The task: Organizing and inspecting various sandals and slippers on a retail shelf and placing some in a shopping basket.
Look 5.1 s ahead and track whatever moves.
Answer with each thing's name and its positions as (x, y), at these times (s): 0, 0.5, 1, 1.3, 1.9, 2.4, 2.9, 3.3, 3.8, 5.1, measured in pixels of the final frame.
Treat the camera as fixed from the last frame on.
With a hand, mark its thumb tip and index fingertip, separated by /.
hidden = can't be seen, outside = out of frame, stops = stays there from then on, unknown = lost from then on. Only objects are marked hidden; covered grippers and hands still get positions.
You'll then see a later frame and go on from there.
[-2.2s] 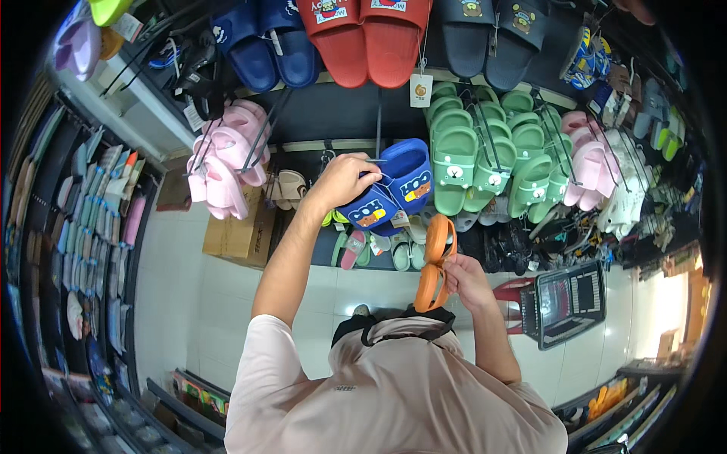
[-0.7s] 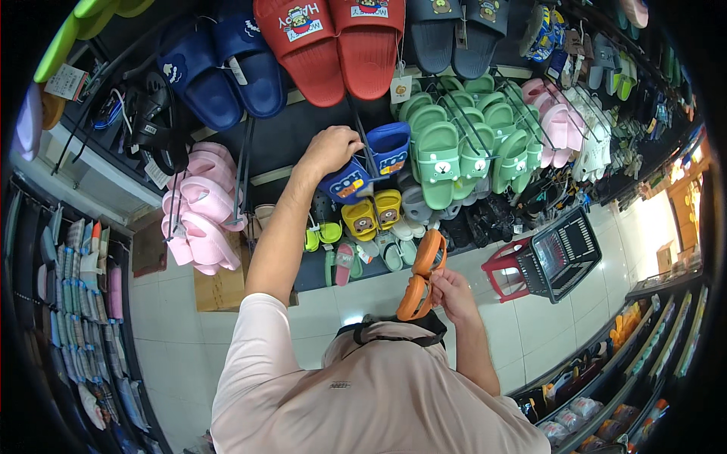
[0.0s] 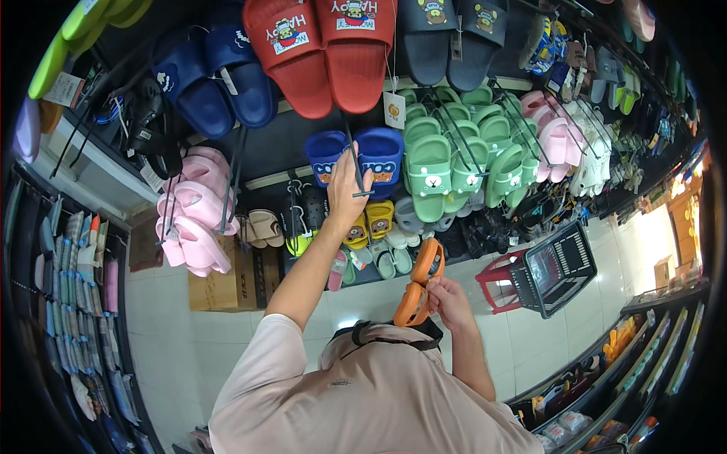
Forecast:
blue children's cartoon slippers: (357, 161) (348, 143) stops
orange slippers: (419, 283) (430, 277) (397, 269) (327, 263) (238, 245) (247, 209) (253, 174) (258, 156) (252, 168) (266, 164)
left hand: (368, 172)/(355, 144) (358, 139)/(346, 119) (352, 221)/(354, 214) (317, 296)/(302, 267) (211, 245)/(213, 238) (220, 207)/(221, 201) (229, 169)/(224, 161) (233, 149)/(228, 142) (241, 177)/(224, 167) (504, 332)/(496, 336)
right hand: (431, 283)/(429, 288) (442, 278)/(440, 282) (410, 271)/(404, 269) (341, 272)/(332, 262) (250, 255)/(250, 221) (279, 213)/(280, 185) (282, 211)/(284, 180) (310, 256)/(310, 236) (332, 299)/(329, 278) (517, 344)/(513, 356)

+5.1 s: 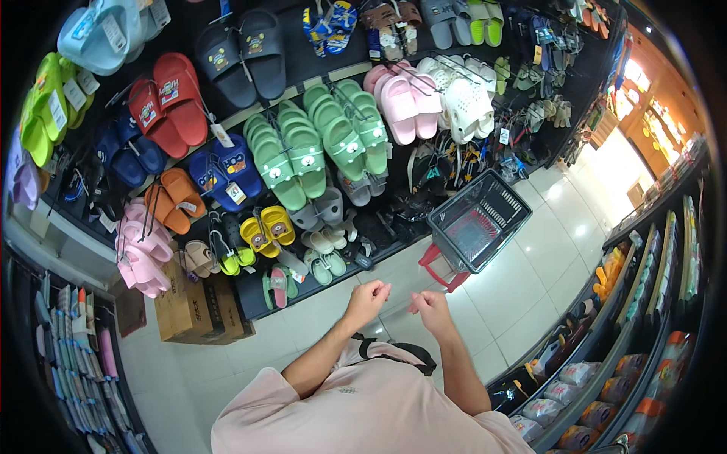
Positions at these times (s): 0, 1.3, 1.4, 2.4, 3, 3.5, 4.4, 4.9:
brown slippers on white hanger: (392, 25) (392, 25) (392, 25) (387, 21) (424, 25) (458, 50) (481, 222) (472, 237)
left hand: (389, 287)/(386, 294) (371, 214)/(372, 215) (367, 205)/(368, 206) (355, 187)/(357, 190) (364, 182)/(364, 185) (374, 189)/(375, 192) (425, 213)/(424, 216) (429, 224)/(429, 224)
right hand: (411, 297)/(413, 311) (417, 182)/(413, 183) (429, 137)/(424, 136) (395, 29)/(394, 29) (443, 39)/(441, 36) (485, 65)/(482, 59) (482, 228)/(484, 226) (471, 239)/(474, 238)

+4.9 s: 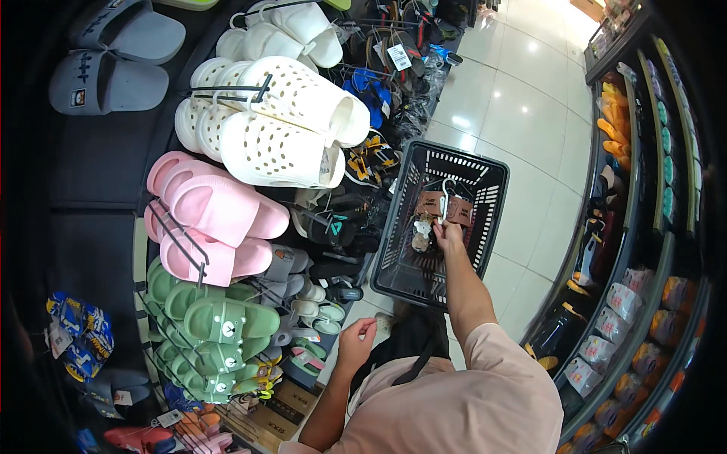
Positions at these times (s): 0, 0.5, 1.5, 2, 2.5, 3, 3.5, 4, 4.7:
brown slippers on white hanger: (442, 212) (455, 203) (438, 225) (422, 245) (422, 245) (422, 245) hidden hidden hidden
light gray slippers: (116, 59) (116, 59) (110, 55) (107, 60) (132, 2) (399, 144) (442, 222) (441, 206) (443, 230)
left hand: (374, 326)/(374, 321) (382, 313)/(381, 309) (306, 345)/(303, 338) (307, 348)/(306, 341) (320, 343)/(318, 335) (339, 338)/(338, 330) (354, 348)/(354, 341) unknown
right hand: (443, 221)/(446, 214) (460, 221)/(460, 215) (134, 56)/(137, 20) (128, 21)/(137, 9) outside (460, 154)/(467, 157) (449, 224)/(453, 225) (441, 228)/(446, 220) (246, 342)/(241, 336)

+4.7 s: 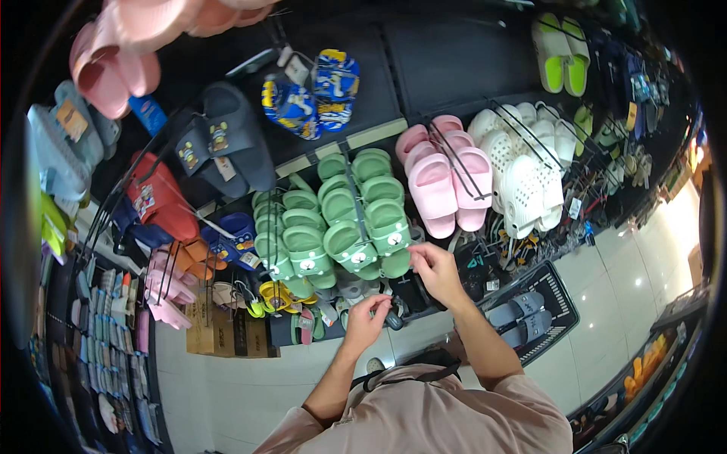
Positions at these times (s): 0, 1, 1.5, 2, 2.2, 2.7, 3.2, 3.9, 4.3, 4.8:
blue and yellow Batman sandals: (311, 95) (320, 99) (322, 120) (444, 266) (468, 309) (502, 340) (520, 301) (527, 302) stops
left hand: (386, 303)/(388, 299) (318, 129)/(308, 120) (296, 167)/(297, 155) (413, 278)/(415, 267) (440, 311)/(440, 299) (453, 346)/(457, 335) (427, 340)/(427, 330) (432, 301)/(434, 303) (313, 298)/(319, 300) (230, 201)/(226, 197)
right hand: (414, 257)/(410, 251) (352, 105)/(352, 99) (383, 121)/(380, 114) (464, 283)/(464, 260) (479, 320)/(472, 311) (501, 345)/(498, 341) (514, 319)/(509, 321) (448, 283)/(449, 298) (361, 300)/(356, 290) (292, 199)/(300, 175)

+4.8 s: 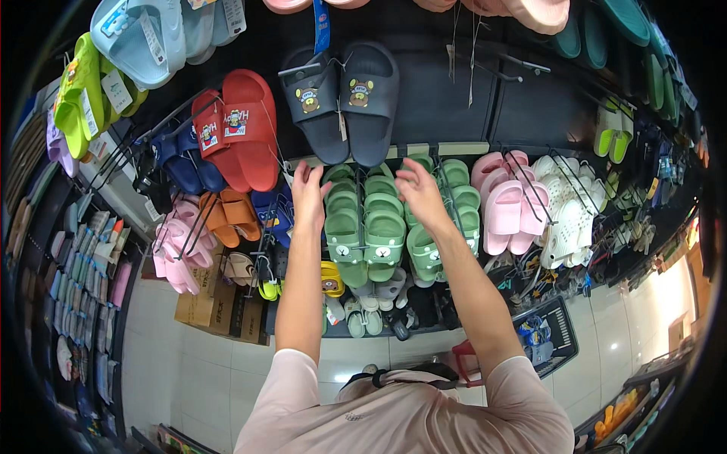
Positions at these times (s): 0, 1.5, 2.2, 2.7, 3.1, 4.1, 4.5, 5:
dark gray teddy bear slippers: (340, 104) (328, 162) (488, 304) (525, 351) (537, 343) (515, 353) (510, 353) (519, 347)
left hand: (319, 165)/(304, 161) (316, 278)/(315, 252) (431, 349)/(436, 336) (489, 351)/(485, 349) (508, 337)/(507, 323) (445, 366)/(445, 361) (439, 366)/(437, 361) (446, 366)/(444, 362)
right hand: (396, 183)/(403, 162) (398, 265)/(407, 236) (471, 363)/(471, 353) (503, 379)/(500, 379) (519, 369)/(519, 372) (510, 356)/(518, 349) (513, 362)/(518, 354) (511, 354)/(519, 345)

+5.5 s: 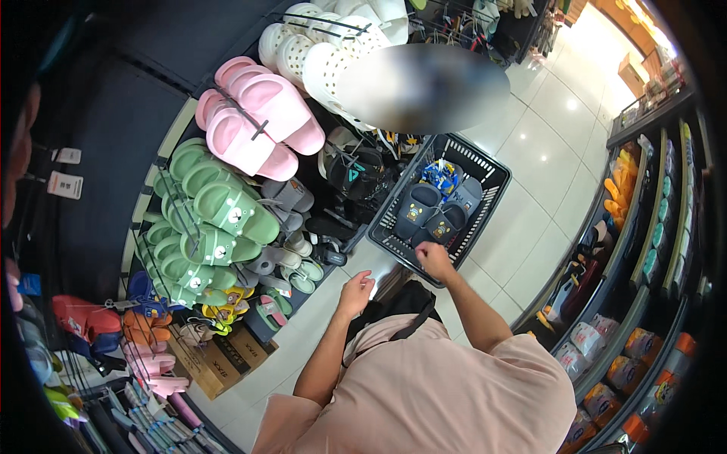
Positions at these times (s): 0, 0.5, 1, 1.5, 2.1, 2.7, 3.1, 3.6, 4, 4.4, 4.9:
red HAPPY slippers: (86, 318) (86, 318) (86, 318) (86, 318) (86, 318) (90, 345) (106, 386) (182, 392) (229, 380) (293, 360) (414, 294)
left hand: (372, 281)/(369, 273) (361, 290)/(355, 273) (281, 363)/(277, 354) (213, 389)/(212, 381) (119, 329)/(123, 322) (116, 373)/(116, 361) (142, 410)/(138, 397) (222, 413)/(216, 393) (269, 400)/(260, 382) (312, 376)/(310, 359) (371, 309)/(369, 288)
right hand: (420, 253)/(418, 250) (362, 269)/(374, 269) (288, 361)/(282, 357) (227, 370)/(211, 357) (129, 313)/(121, 289) (118, 344)/(114, 335) (143, 388)/(132, 375) (231, 395)/(223, 379) (288, 387)/(280, 369) (340, 332)/(340, 315) (449, 259)/(451, 260)

